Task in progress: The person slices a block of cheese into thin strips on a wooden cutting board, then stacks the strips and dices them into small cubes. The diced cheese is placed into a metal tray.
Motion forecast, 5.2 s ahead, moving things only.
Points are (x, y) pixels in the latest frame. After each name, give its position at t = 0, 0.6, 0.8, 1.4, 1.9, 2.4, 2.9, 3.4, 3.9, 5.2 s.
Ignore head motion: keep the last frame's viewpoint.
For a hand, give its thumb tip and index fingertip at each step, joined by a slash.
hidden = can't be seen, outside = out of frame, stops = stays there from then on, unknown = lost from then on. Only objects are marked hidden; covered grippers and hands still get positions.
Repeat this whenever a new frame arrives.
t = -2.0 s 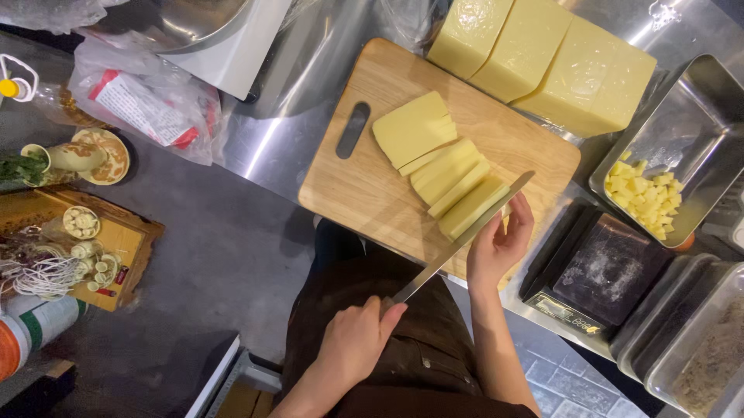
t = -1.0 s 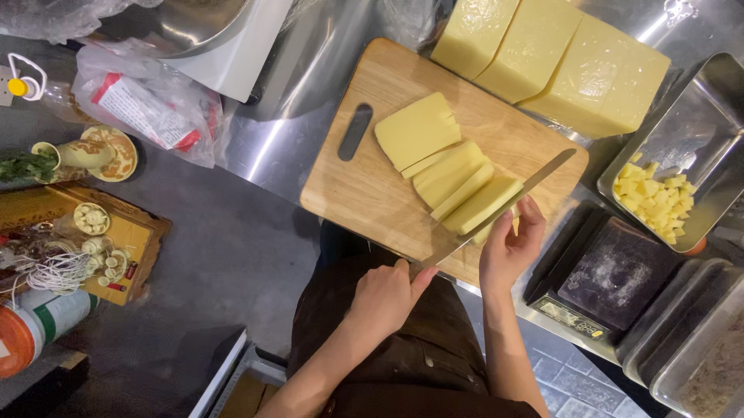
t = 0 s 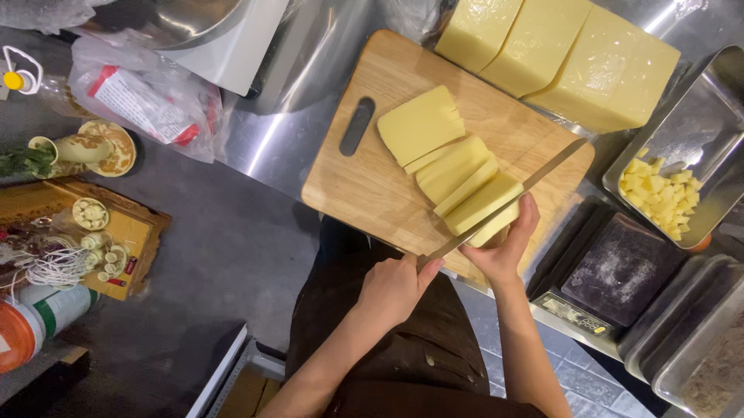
long knife with wooden handle: (488, 217) (445, 248) (448, 245) (472, 223) (485, 207) (448, 231) (451, 223) (421, 246) (444, 263) (405, 272)
broad yellow cheese slice: hidden hidden hidden hidden (484, 198) (480, 197) (468, 183) stops
left hand: (441, 262)/(413, 272) (397, 298)/(371, 316) (403, 292)/(373, 309) (430, 259)/(399, 275) (445, 241)/(415, 258) (409, 266)/(386, 281) (415, 258)/(391, 274) (367, 292)/(351, 307) (377, 317)/(358, 322) (347, 326)/(331, 345)
right hand: (459, 236)/(524, 197) (466, 233)/(529, 192) (468, 231)/(531, 190) (467, 230)/(530, 189) (460, 228)/(528, 189) (460, 226)/(531, 191) (459, 229)/(532, 189) (459, 225)/(536, 192) (497, 236)/(553, 201) (458, 237)/(553, 204)

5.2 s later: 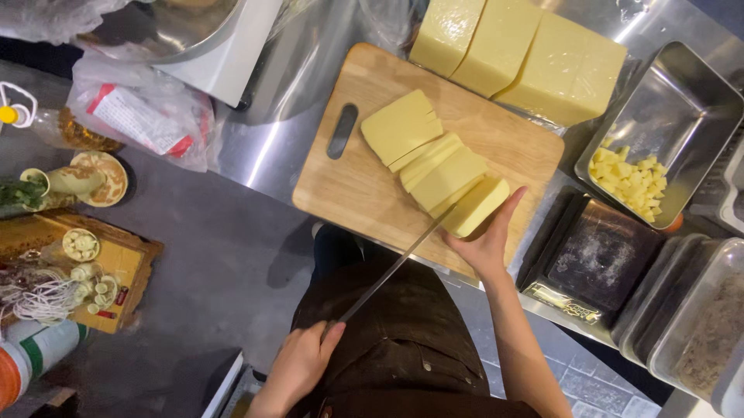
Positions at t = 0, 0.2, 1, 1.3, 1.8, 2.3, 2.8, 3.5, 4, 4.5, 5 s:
long knife with wooden handle: (395, 267) (425, 258) (452, 247) (451, 249) (460, 242) (472, 222) (455, 238) (443, 251) (451, 231) (461, 221) (462, 228)
left hand: (341, 323)/(326, 345) (368, 316)/(354, 329) (407, 300)/(387, 323) (406, 303)/(387, 327) (419, 291)/(395, 319) (433, 269)/(405, 297) (418, 290)/(392, 318) (401, 302)/(373, 328) (412, 274)/(382, 299) (418, 264)/(388, 290) (415, 269)/(388, 295)
right hand: (444, 230)/(529, 190) (467, 233)/(535, 190) (486, 208)/(508, 191) (488, 209)/(508, 192) (487, 212)/(505, 193) (483, 208)/(503, 194) (483, 205)/(499, 194) (492, 200)/(503, 189) (492, 196)/(502, 185) (494, 198)/(502, 188) (482, 213)/(520, 191)

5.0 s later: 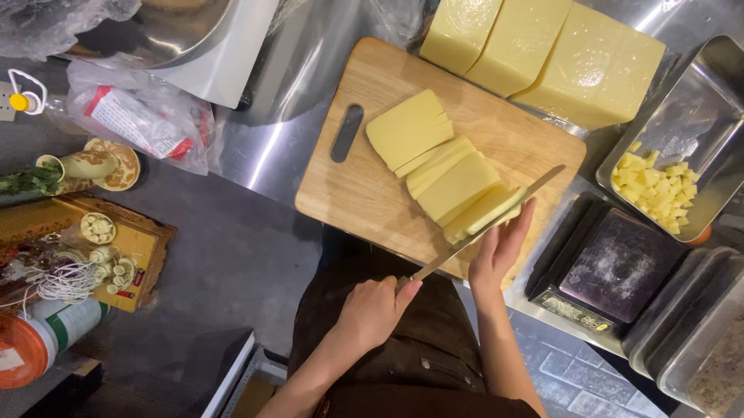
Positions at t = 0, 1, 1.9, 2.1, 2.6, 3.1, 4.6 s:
long knife with wooden handle: (470, 239) (462, 241) (483, 248) (490, 255) (484, 252) (480, 253) (450, 270)
small yellow cheese block: (491, 214) (487, 211) (499, 218) (468, 214) stops
left hand: (419, 282)/(391, 306) (415, 285)/(387, 308) (429, 290)/(404, 312) (446, 291)/(415, 309) (442, 288)/(412, 299) (437, 281)/(409, 293) (399, 300)/(376, 314)
right hand: (491, 224)/(534, 202) (463, 241)/(500, 214) (522, 244)/(531, 224) (524, 245)/(533, 228) (508, 251)/(539, 236) (484, 260)/(521, 235) (468, 264)/(485, 256)

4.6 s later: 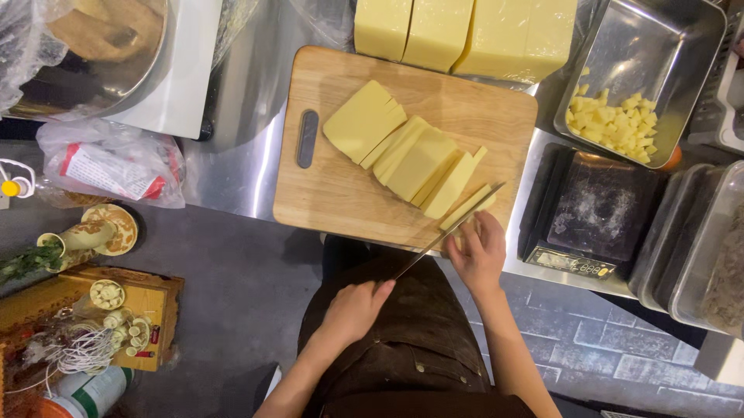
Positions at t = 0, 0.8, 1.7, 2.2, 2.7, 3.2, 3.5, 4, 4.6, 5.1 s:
long knife with wooden handle: (435, 244) (369, 268) (301, 227) (333, 227) (335, 215) (318, 205) (320, 204) (427, 223) (433, 228) (434, 228)
thin yellow cheese strip: (465, 207) (455, 207) (405, 148) (379, 143) stops
thin yellow cheese strip: (475, 212) (468, 208) (460, 204) (475, 185) (469, 193) (470, 190) (371, 117) (367, 112) stops
left hand: (391, 283)/(373, 303) (314, 329)/(311, 339) (273, 318)/(290, 334) (296, 308)/(303, 328) (303, 293)/(311, 312) (296, 286)/(301, 308) (298, 286)/(302, 306) (384, 286)/(380, 297) (396, 285)/(385, 298) (395, 282)/(381, 296)
right hand: (452, 236)/(464, 223) (440, 208)/(490, 189) (385, 159)/(424, 117) (470, 164)/(494, 166) (471, 177)/(494, 162) (484, 191)/(506, 158) (371, 121)/(384, 97) (457, 205)/(476, 184) (456, 196)/(468, 176) (458, 194)/(472, 172)

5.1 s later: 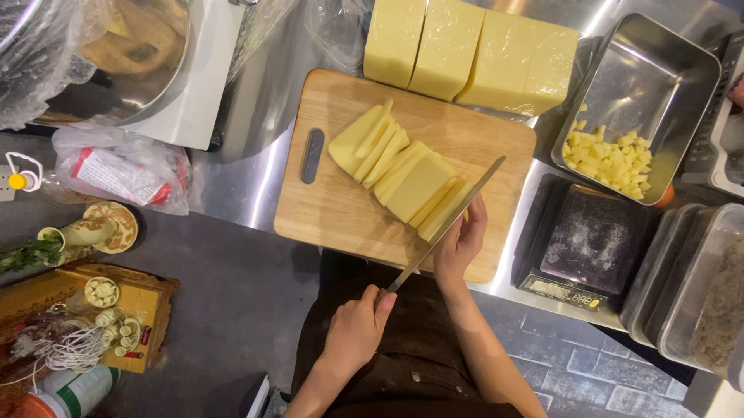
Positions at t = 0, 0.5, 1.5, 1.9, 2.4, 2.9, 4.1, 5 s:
long knife with wooden handle: (432, 244) (433, 240) (423, 248) (415, 257) (426, 234) (435, 223) (438, 214) (430, 215)
left hand: (393, 294)/(378, 308) (395, 291)/(379, 305) (387, 298)/(368, 317) (380, 303)/(359, 322) (394, 276)/(373, 298) (402, 261)/(378, 289) (403, 250)/(379, 275) (396, 248)/(375, 274)

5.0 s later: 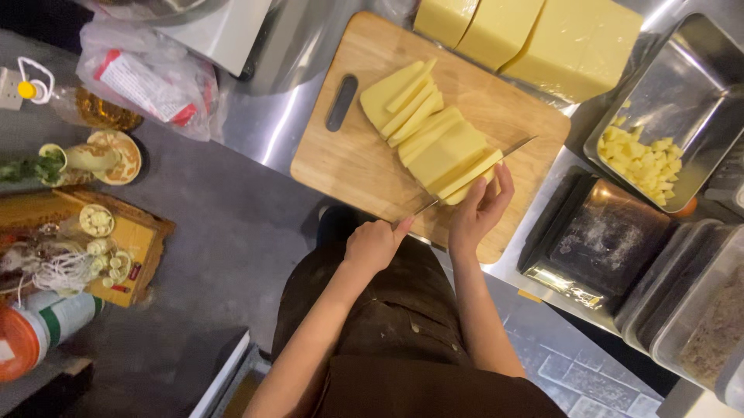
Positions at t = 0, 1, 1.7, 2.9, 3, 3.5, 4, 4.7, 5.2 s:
long knife with wooden handle: (451, 194) (451, 200) (450, 202) (394, 132) (391, 124) (418, 100) (420, 102) (418, 106) (422, 141)
small yellow cheese block: (472, 179) (480, 197) (482, 200) (478, 211) (465, 200) (460, 193) (458, 199) (480, 232) (483, 226)
left hand: (410, 221)/(384, 244) (411, 238)/(386, 243) (408, 239)/(389, 240) (317, 187)/(292, 167) (321, 167)/(294, 145) (340, 103)/(326, 75) (356, 95)/(348, 67) (338, 125)/(326, 99) (346, 156)/(336, 130)
right hand: (481, 182)/(498, 167) (457, 198)/(507, 177) (463, 203)/(507, 185) (460, 209)/(510, 200) (435, 203)/(498, 195) (436, 192)/(486, 195) (443, 200)/(479, 197) (474, 231)/(482, 216) (440, 234)/(494, 196)

